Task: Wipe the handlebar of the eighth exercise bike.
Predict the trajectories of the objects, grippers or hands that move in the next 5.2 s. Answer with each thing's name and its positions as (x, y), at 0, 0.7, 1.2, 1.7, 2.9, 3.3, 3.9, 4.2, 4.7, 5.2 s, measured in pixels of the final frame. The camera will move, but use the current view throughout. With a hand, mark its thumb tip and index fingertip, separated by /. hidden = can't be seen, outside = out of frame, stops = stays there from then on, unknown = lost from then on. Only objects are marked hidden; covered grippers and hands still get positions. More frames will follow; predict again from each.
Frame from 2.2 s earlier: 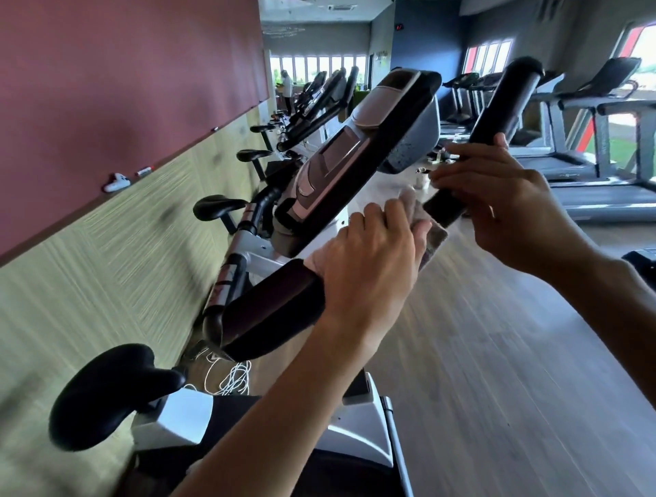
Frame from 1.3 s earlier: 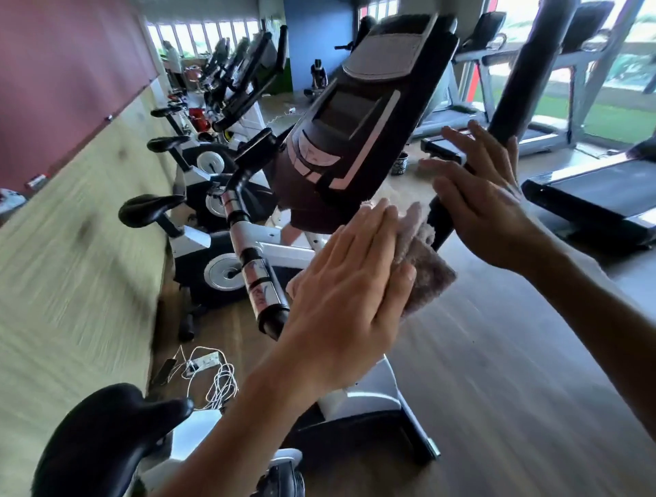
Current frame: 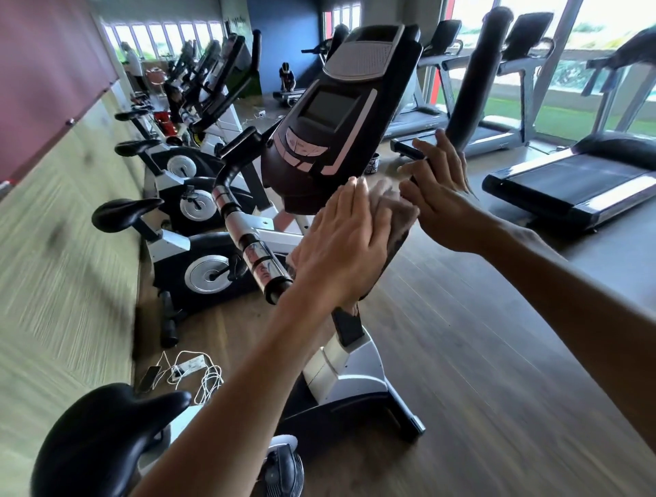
small pale pinkish-grey cloth: (387, 210) (376, 246) (305, 256) (326, 274) (319, 284) (313, 289) (312, 284) (304, 287) (308, 283) (301, 290)
left hand: (385, 204)/(360, 172) (397, 265)/(364, 203) (312, 263)/(308, 254) (324, 292)/(312, 264) (313, 288)/(310, 275) (308, 299)/(308, 269) (308, 287)/(309, 280) (297, 285)/(304, 273) (302, 291)/(309, 279) (292, 283)/(299, 273)
right hand: (407, 183)/(404, 177) (402, 185)/(410, 172) (366, 177)/(385, 165) (324, 201)/(338, 204) (315, 207)/(341, 217) (317, 210)/(343, 220) (315, 224)/(346, 200) (317, 231)/(350, 203) (313, 236)/(346, 203) (305, 234)/(341, 206)

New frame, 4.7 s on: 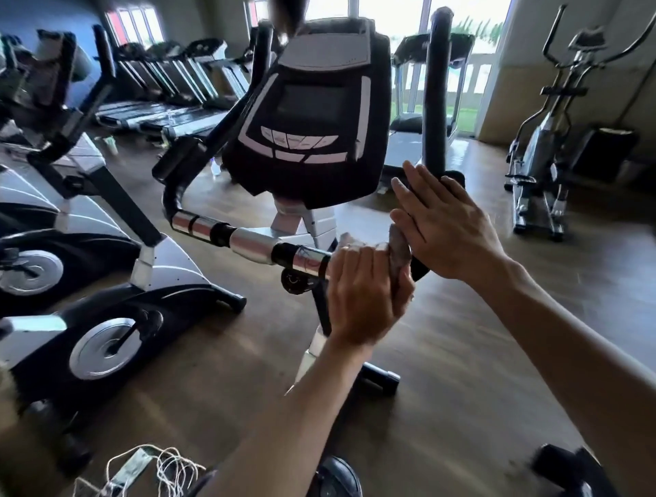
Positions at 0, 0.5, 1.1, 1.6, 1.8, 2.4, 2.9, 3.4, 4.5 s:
small pale pinkish-grey cloth: (395, 256) (388, 265) (388, 254) (398, 258) (390, 264) (324, 246) (344, 255) (327, 251) (273, 241)
left hand: (400, 263)/(384, 255) (385, 260)/(369, 255) (394, 254)/(375, 259) (405, 256)/(384, 256) (388, 271)/(374, 252) (320, 238)/(318, 245) (337, 249)/(332, 251) (321, 239)/(315, 244) (242, 227)/(246, 245)
right hand: (399, 209)/(399, 176) (394, 209)/(395, 180) (394, 207)/(396, 180) (395, 208)/(394, 184) (396, 212)/(391, 189) (355, 240)/(364, 217) (361, 237)/(366, 212) (360, 243)/(363, 227) (362, 242)/(360, 232)

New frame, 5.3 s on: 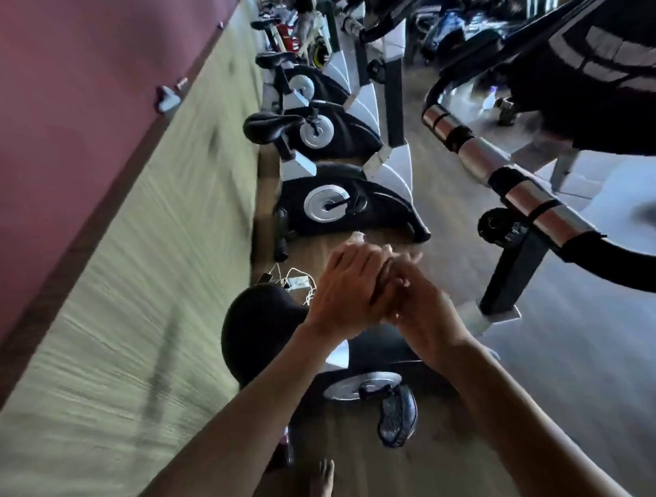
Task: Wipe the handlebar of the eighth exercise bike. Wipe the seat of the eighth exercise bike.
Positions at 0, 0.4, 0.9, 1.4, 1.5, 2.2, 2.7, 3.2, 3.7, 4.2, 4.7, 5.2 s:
small pale pinkish-grey cloth: (381, 264) (305, 310) (277, 311) (275, 313) (274, 311) (256, 303) (263, 313) (266, 310) (262, 303) (261, 302) (254, 297) (243, 308)
left hand: (389, 281)/(382, 258) (285, 298)/(287, 310) (265, 307)/(271, 304) (237, 312)/(226, 312) (240, 309)/(225, 309) (238, 313)/(222, 311) (238, 314)/(222, 312) (238, 314)/(223, 312) (238, 313)/(224, 311) (236, 314)/(224, 311) (242, 301)/(227, 300) (245, 301)/(226, 314)
right hand: (393, 263)/(367, 262) (319, 307)/(307, 293) (286, 307)/(284, 294) (274, 313)/(273, 293) (275, 310)/(276, 291) (261, 307)/(260, 288) (266, 314)/(261, 296) (270, 309)/(264, 294) (265, 300)/(260, 288) (260, 295)/(254, 285) (268, 270)/(262, 269) (267, 299)/(266, 283)

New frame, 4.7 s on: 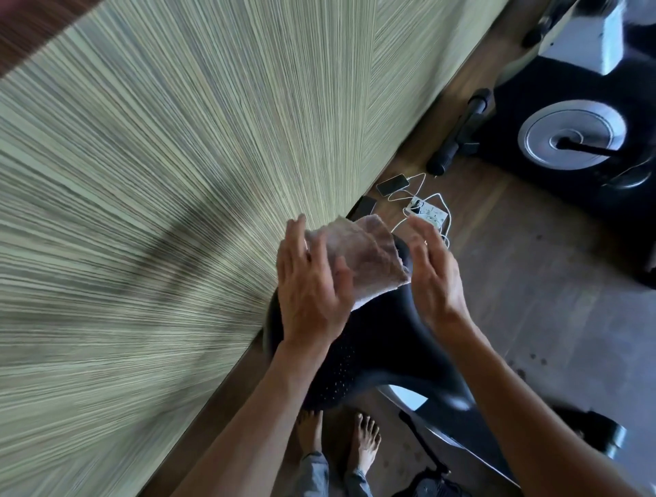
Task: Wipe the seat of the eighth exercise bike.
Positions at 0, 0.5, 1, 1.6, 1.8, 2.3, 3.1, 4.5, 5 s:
small pale pinkish-grey cloth: (361, 258) (336, 256) (338, 259) (326, 276) (326, 291) (309, 285) (334, 266) (316, 320) (310, 317)
left hand: (338, 256)/(320, 231) (345, 252)/(309, 244) (337, 244)/(317, 242) (328, 270)/(314, 236) (332, 296)/(328, 251) (312, 285)/(304, 252) (341, 272)/(337, 231) (334, 336)/(336, 293) (330, 330)/(332, 285)
right hand: (415, 237)/(405, 218) (379, 275)/(395, 242) (378, 275)/(394, 242) (375, 277)/(399, 245) (379, 276)/(402, 245) (375, 275)/(397, 242) (379, 274)/(400, 242) (396, 332)/(406, 295) (395, 333)/(406, 298)

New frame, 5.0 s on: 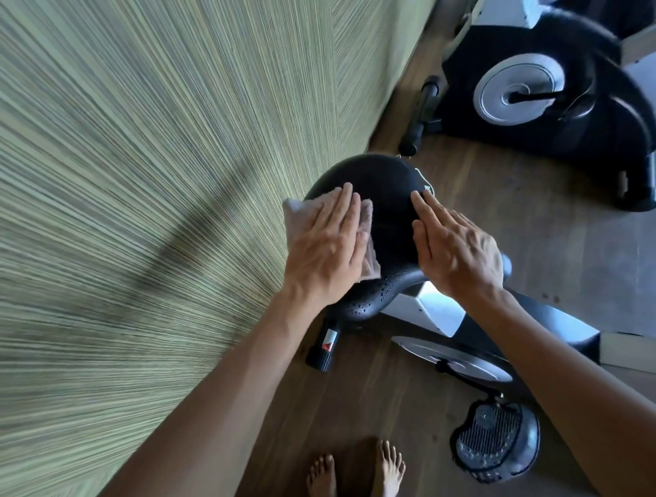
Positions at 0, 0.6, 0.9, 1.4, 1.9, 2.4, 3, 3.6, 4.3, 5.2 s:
small pale pinkish-grey cloth: (336, 227) (341, 241) (338, 225) (331, 244) (322, 260) (344, 248) (373, 247) (416, 260) (412, 208) (404, 212)
left hand: (359, 228)/(350, 196) (359, 245)/(361, 211) (375, 232)/(360, 197) (364, 240)/(343, 207) (356, 251)/(336, 218) (381, 239)/(358, 205) (411, 231)/(398, 190) (358, 212)/(348, 186) (363, 223)/(344, 193) (350, 222)/(335, 195)
right hand: (419, 222)/(421, 192) (421, 224)/(421, 194) (421, 222)/(422, 194) (423, 224)/(422, 196) (425, 222)/(424, 195) (432, 217)/(425, 193) (440, 210)/(432, 192) (403, 275)/(419, 229) (407, 200)/(425, 183) (402, 201)/(413, 172)

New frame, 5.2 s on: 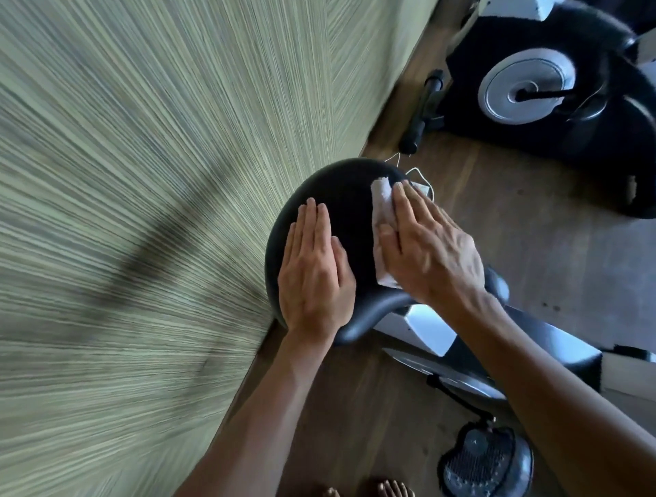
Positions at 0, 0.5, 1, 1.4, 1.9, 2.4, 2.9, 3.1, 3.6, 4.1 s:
small pale pinkish-grey cloth: (392, 227) (392, 282) (388, 304) (402, 299) (378, 312) (356, 333) (348, 321) (356, 314) (340, 304) (320, 319)
left hand: (330, 238)/(316, 206) (346, 235)/(324, 204) (344, 316)/(345, 266) (341, 301)/(338, 261) (333, 301)/(339, 265) (299, 314)/(332, 273) (297, 354)/(330, 287) (340, 330)/(308, 267) (375, 320)/(345, 282) (325, 327)/(321, 295)
right hand: (389, 216)/(403, 182) (391, 286)/(399, 240) (376, 318)/(393, 275) (389, 307)/(412, 274) (365, 329)/(378, 285) (342, 355)/(349, 300) (327, 335)/(327, 288) (353, 295)/(339, 267) (409, 295)/(405, 266) (362, 288)/(358, 249)

